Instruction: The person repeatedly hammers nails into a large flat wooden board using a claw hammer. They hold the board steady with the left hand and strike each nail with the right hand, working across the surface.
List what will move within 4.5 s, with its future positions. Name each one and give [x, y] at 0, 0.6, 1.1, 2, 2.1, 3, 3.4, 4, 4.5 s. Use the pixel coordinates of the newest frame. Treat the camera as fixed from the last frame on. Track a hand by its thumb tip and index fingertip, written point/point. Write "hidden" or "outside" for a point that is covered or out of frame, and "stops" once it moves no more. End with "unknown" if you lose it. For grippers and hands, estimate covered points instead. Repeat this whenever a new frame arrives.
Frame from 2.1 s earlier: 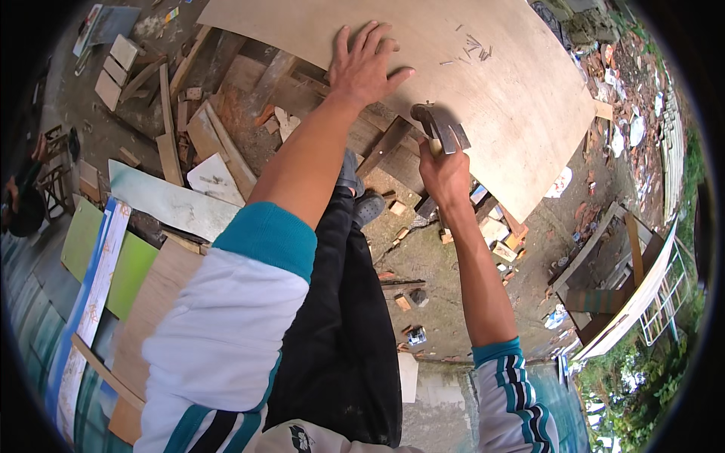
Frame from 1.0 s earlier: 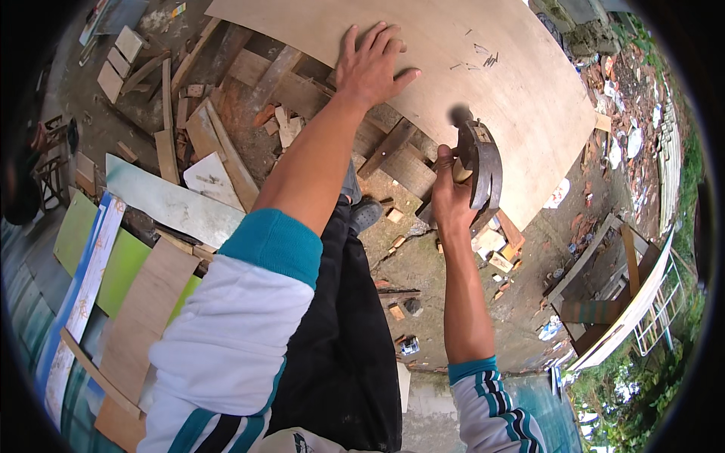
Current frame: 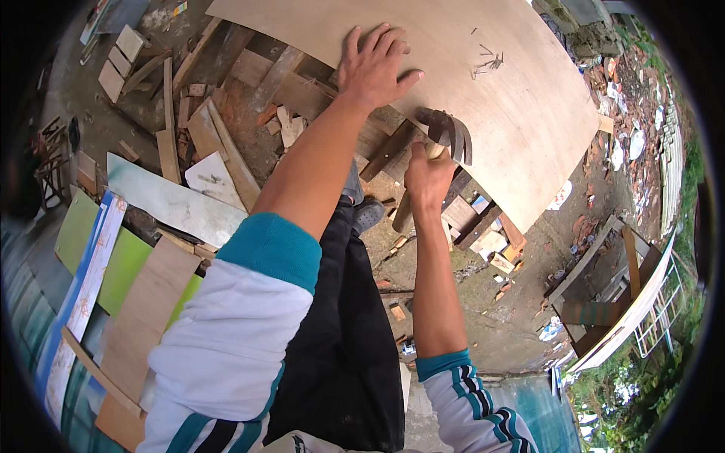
claw hammer with wooden handle: [435, 147] [430, 156] [421, 156] [493, 161] [493, 161] [491, 161] [489, 156] stops
small metal nail: hidden hidden hidden hidden hidden hidden hidden [487, 49] [468, 46]
left hand: [419, 73]/[403, 47] [409, 72]/[393, 47] [405, 73]/[390, 49] [474, 75]/[467, 70] [473, 75]/[466, 69] outside [512, 56]/[506, 51] [490, 52]/[489, 49] [469, 45]/[472, 43]
right hand: [424, 139]/[431, 143] [413, 148]/[418, 144] [407, 147]/[415, 140] [486, 143]/[497, 139] [485, 144]/[496, 139] [487, 142]/[488, 142] [485, 138]/[487, 138] stops

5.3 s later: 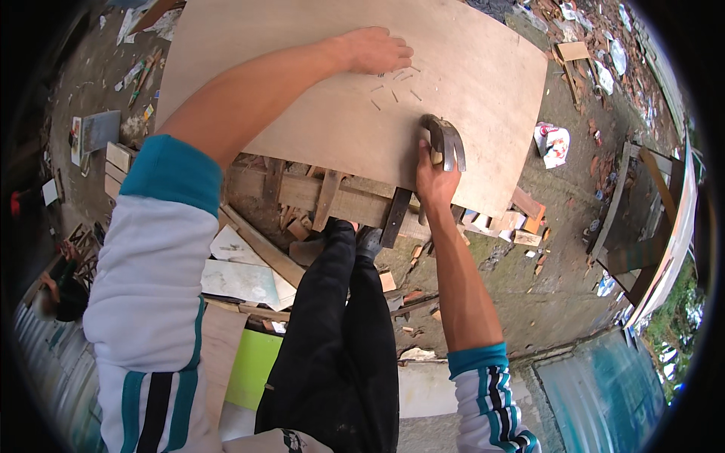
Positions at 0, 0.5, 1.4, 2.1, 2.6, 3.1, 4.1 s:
small metal nail: hidden hidden [359, 80] [360, 86] [371, 64] stops
left hand: [390, 63]/[394, 61] [394, 67]/[394, 61] [359, 83]/[359, 82] [357, 89]/[355, 83] [366, 67]/[364, 63] [369, 67]/[365, 62] [370, 70]/[370, 66]

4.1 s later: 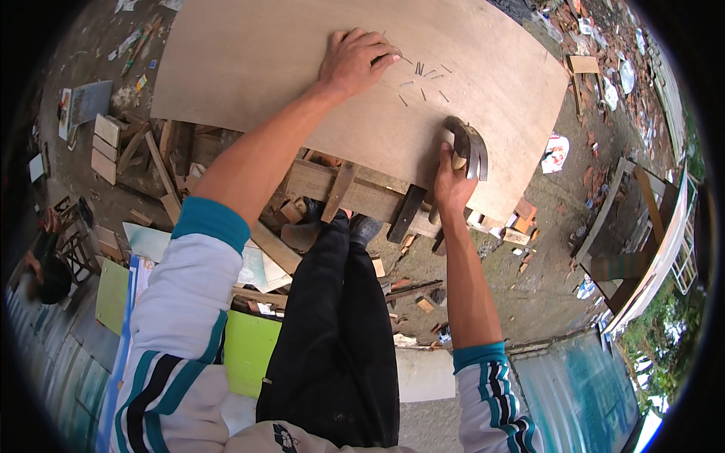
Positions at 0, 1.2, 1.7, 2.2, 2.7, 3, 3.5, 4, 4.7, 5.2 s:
claw hammer with wooden handle: [460, 159] [463, 156] [463, 156] [464, 146] [432, 80] [433, 85] [449, 97] [451, 109] [429, 92] [444, 104]
left hand: [396, 60]/[395, 55] [394, 58]/[392, 53] [395, 58]/[392, 53] [396, 60]/[394, 53] [391, 61]/[394, 57] [394, 63]/[397, 58] [386, 57]/[390, 52] [387, 60]/[381, 38] [388, 53]/[369, 17] [392, 71]/[395, 52]
right hand: [446, 144]/[457, 138] [445, 141]/[448, 148] [444, 144]/[452, 136] [446, 133]/[452, 130] [405, 73]/[417, 87] [412, 79]/[426, 88] [427, 88]/[441, 85] [428, 96]/[439, 84] [404, 75]/[418, 70] [422, 88]/[433, 77]

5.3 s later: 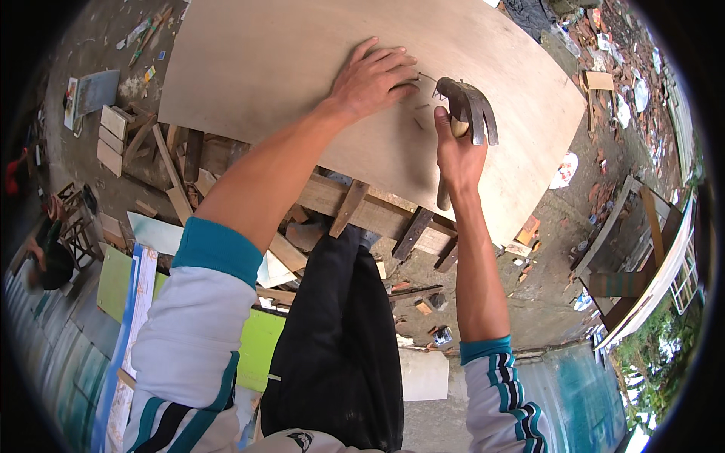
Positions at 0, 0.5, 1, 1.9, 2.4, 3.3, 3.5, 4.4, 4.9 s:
claw hammer with wooden handle: [460, 126] [455, 120] [447, 119] [457, 119] [465, 125] [447, 119] [473, 123] [476, 116] [466, 112]
left hand: [410, 88]/[413, 73] [410, 86]/[412, 78] [410, 85]/[414, 76] [412, 83]/[414, 77] [391, 37]/[377, 14] [411, 67]/[379, 31] [407, 59]/[379, 25] stops
right hand: [439, 110]/[449, 97] [430, 106]/[439, 95] [428, 107]/[435, 103] [437, 110]/[448, 101] [442, 114]/[455, 113] [433, 111]/[436, 112] [449, 112]/[456, 117] [454, 105]/[455, 106] [446, 102]/[447, 95]

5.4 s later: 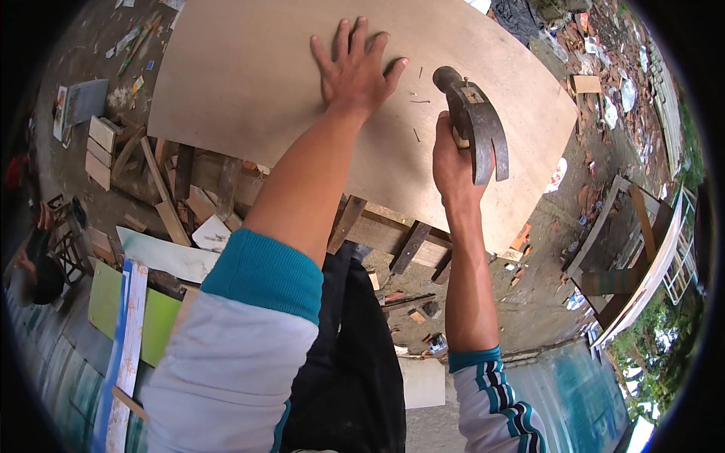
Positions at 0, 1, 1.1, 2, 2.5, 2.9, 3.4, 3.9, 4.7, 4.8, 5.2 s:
claw hammer with wooden handle: [467, 134] [463, 121] [462, 124] [453, 121] [444, 113] [453, 111] [481, 164] [444, 103] [490, 162] [492, 165] [469, 163]
left hand: [404, 61]/[383, 34] [401, 58]/[383, 34] [400, 58]/[383, 34] [400, 54]/[387, 32] [395, 56]/[384, 34] [396, 55]/[386, 35] [401, 60]/[392, 38] [391, 56]/[383, 31] [403, 62]/[402, 45] [406, 65]/[405, 48] [405, 76]/[406, 65]
right hand: [444, 119]/[444, 112] [444, 116]/[448, 105] [445, 117]/[450, 104] [439, 116]/[439, 107] [432, 115]/[437, 104] [441, 116]/[445, 113] [467, 150]/[473, 137] [434, 110]/[437, 110] [478, 162]/[485, 152] [479, 167]/[486, 159] [458, 164]/[469, 165]

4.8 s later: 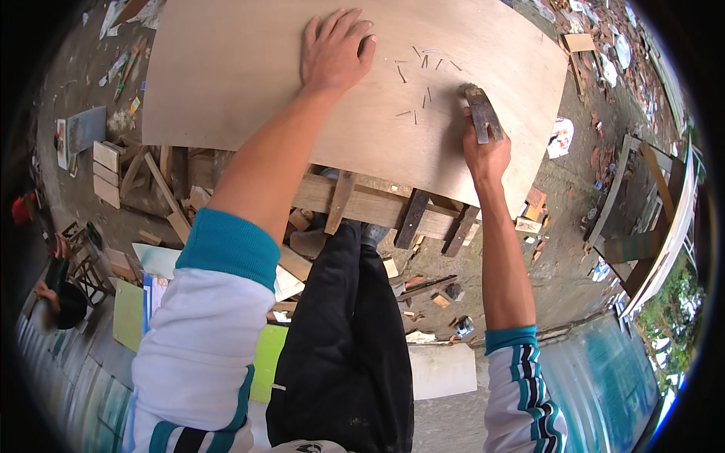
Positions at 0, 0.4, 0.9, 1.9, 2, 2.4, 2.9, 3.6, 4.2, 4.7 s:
claw hammer with wooden handle: [481, 122] [458, 125] [448, 132] [444, 137] [444, 140] [443, 142] [445, 145] stops
small metal nail: [400, 61] [400, 61] [398, 65] [383, 8] outside outside outside stops
left hand: [370, 36]/[366, 21] [373, 47]/[372, 37] [390, 73]/[390, 65] [379, 6]/[382, 12] outside/[387, 3] outside outside outside outside outside
right hand: [468, 126]/[474, 117] [446, 127]/[459, 127] [442, 139]/[453, 130] [438, 144]/[451, 135] [438, 145]/[451, 135] [436, 146]/[451, 136] [442, 149]/[453, 137] [437, 147]/[453, 138] [442, 147]/[455, 137] [442, 144]/[456, 136]

